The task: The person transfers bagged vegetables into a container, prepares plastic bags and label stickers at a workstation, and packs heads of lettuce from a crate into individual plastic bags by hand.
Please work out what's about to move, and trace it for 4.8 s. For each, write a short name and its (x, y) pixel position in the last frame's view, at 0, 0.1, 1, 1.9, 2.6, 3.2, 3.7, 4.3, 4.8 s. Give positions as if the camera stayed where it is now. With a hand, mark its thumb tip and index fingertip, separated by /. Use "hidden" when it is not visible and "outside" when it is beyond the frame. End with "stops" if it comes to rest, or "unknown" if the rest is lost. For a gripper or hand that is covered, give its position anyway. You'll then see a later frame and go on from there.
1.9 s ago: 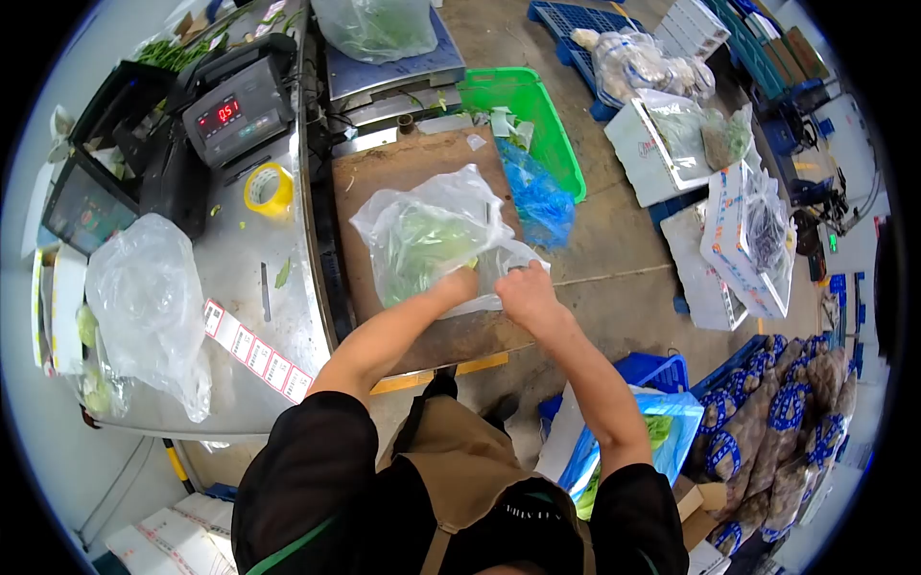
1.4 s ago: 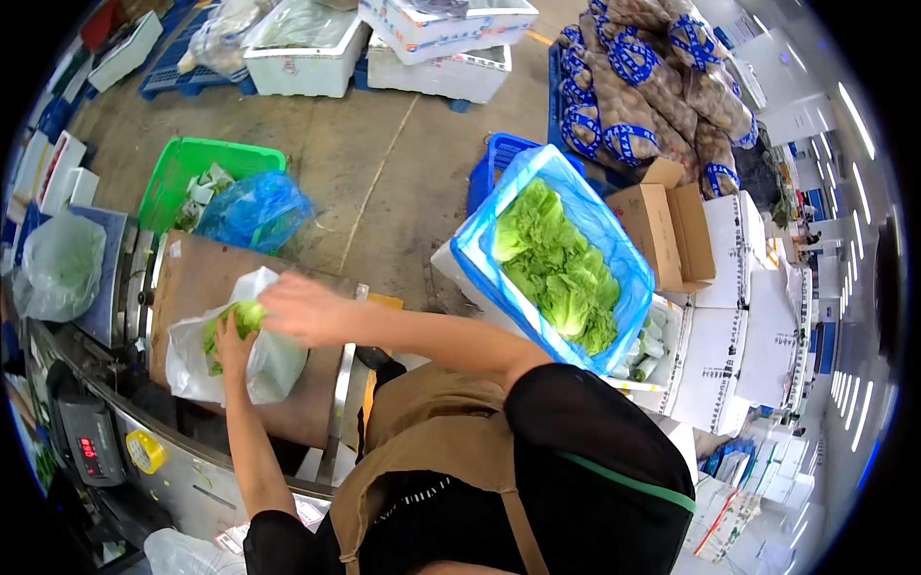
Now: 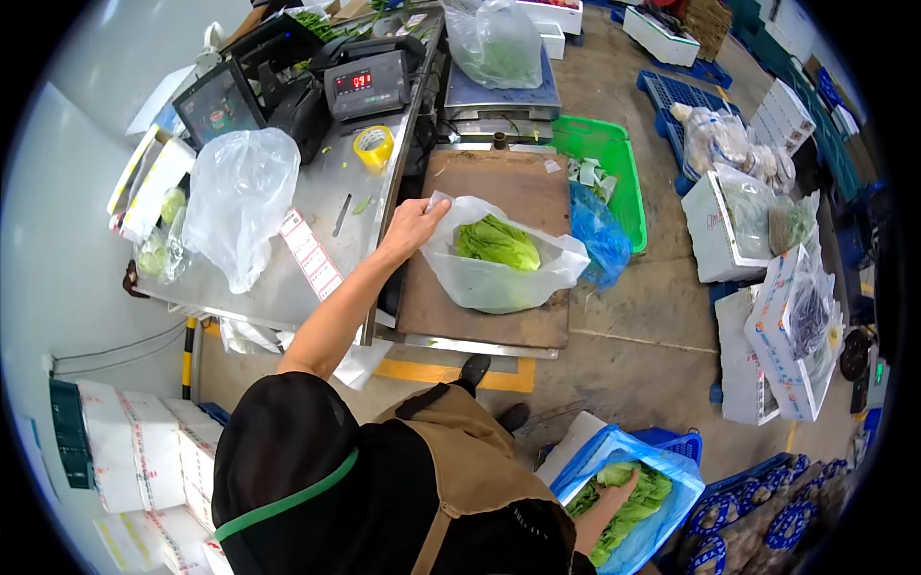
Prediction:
translucent white plastic bag: (501, 266) (498, 264) (443, 256) (466, 271) (507, 298) (506, 304) (481, 282) (469, 257) (480, 271)
head of green lettuce: (610, 483) (612, 482) (481, 270) (493, 285) stops
head of green lettuce: hidden hidden hidden hidden (617, 483) (613, 486) (565, 330) (477, 263) (479, 260)
left hand: (447, 204)/(441, 221) (443, 201)/(443, 222) (442, 266)/(449, 257) (393, 260)/(392, 255) (444, 285)/(444, 269) (444, 266)/(438, 285) (430, 256)/(436, 272) (408, 265)/(419, 276) (401, 229)/(408, 244)
right hand: (638, 468)/(628, 486) (640, 470)/(632, 485) (510, 262)/(491, 265) (545, 257)/(547, 261) (609, 481)/(609, 497) (624, 481)/(614, 488) (580, 351)/(568, 339) (432, 262)/(443, 271) (545, 258)/(558, 258)

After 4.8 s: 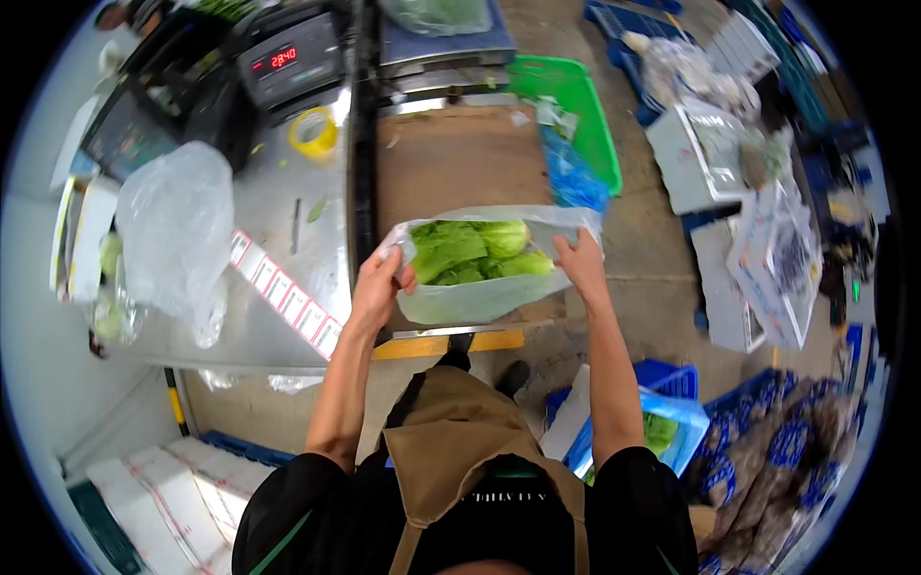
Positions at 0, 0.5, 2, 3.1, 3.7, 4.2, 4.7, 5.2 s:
translucent white plastic bag: (486, 270) (488, 264) (483, 260) (431, 278) (479, 266) (499, 277) (516, 283) (510, 277)
head of green lettuce: hidden hidden (699, 352) (470, 253) (480, 260) (479, 247) (489, 252) (481, 253)
left hand: (387, 241)/(398, 256) (374, 226)/(385, 228) (484, 311)/(482, 294) (433, 326)/(433, 316) (486, 302)/(478, 276) (502, 271)/(504, 240) (482, 275)/(481, 250) (470, 287)/(466, 269)
right hand: (552, 241)/(562, 236) (616, 459)/(635, 469) (696, 411)/(690, 377) (512, 288)/(464, 262) (566, 304)/(569, 276) (621, 472)/(629, 477) (665, 437)/(663, 444) (665, 439)/(665, 446)

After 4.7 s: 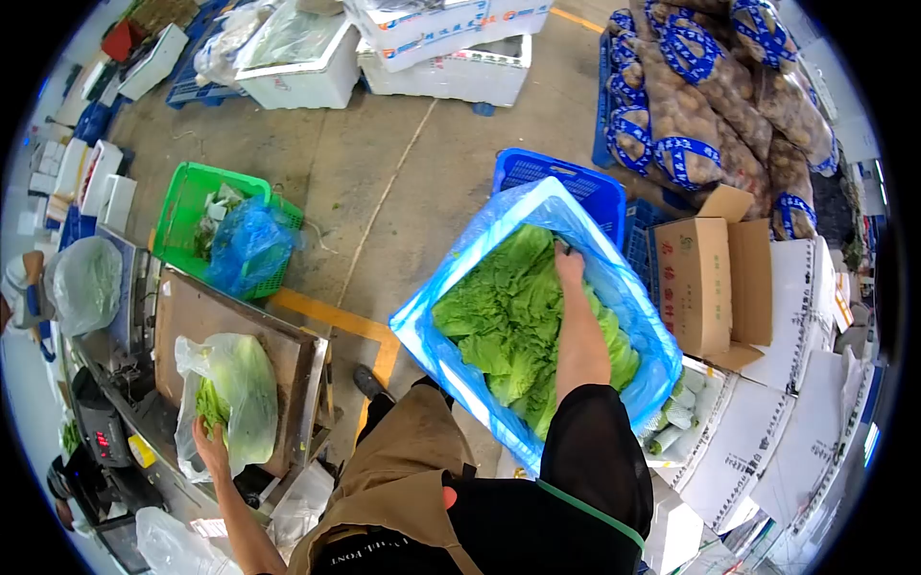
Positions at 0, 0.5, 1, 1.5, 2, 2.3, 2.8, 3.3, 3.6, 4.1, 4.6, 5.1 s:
translucent white plastic bag: (230, 400) (229, 398) (227, 401) (226, 401) (215, 415) (215, 410) (203, 416) (205, 411) (190, 426) (203, 405) (195, 430) (195, 430)
head of green lettuce: (521, 260) (520, 260) (514, 268) (517, 271) (510, 332) (356, 383) (199, 429) (204, 408) (189, 427) (199, 411) stops
head of green lettuce: hidden hidden hidden hidden hidden hidden hidden hidden hidden hidden (460, 308) (520, 284)
left hand: (215, 425)/(200, 415) (224, 435)/(215, 427) (222, 428)/(215, 422) (202, 419)/(196, 411) (176, 416)/(160, 405) (172, 399)/(172, 399) (162, 401)/(165, 400) (168, 398)/(166, 393) (179, 454)/(171, 454) (169, 463)/(173, 459) (193, 393)/(182, 373) (436, 399)/(425, 395)
right hand: (557, 244)/(571, 245) (552, 251)/(570, 247) (538, 268)/(567, 263) (534, 272)/(575, 271) (540, 302)/(580, 304) (391, 398)/(419, 329) (177, 396)/(182, 392) (174, 373)/(178, 352) (181, 408)/(166, 393) (195, 411)/(182, 403) (461, 273)/(467, 270) (535, 241)/(548, 253)

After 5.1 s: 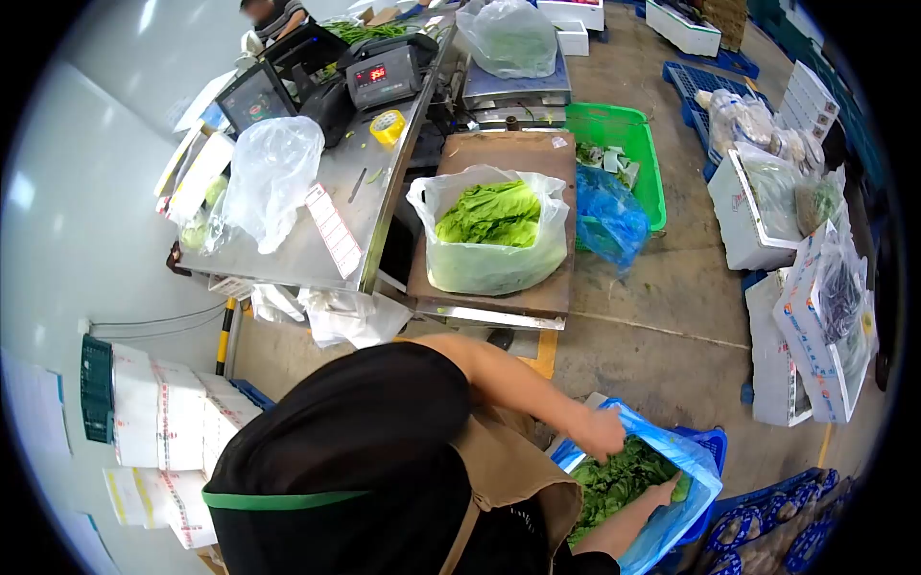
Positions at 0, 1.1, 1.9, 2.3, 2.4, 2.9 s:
translucent white plastic bag: (489, 236) (470, 223) (453, 194) (457, 201) stops
head of green lettuce: (645, 476) (497, 184) (452, 187) (443, 197) (448, 201) (454, 203)
left hand: (598, 459)/(595, 448) (419, 196)/(418, 204) (406, 199)/(419, 200) (404, 198)/(414, 207) (399, 198)/(409, 208) (382, 208)/(394, 216)
right hand: (679, 475)/(668, 488) (545, 241)/(536, 188) (433, 243)/(424, 231) (488, 194)/(474, 182) (492, 195)/(480, 189) (569, 115)/(582, 117)

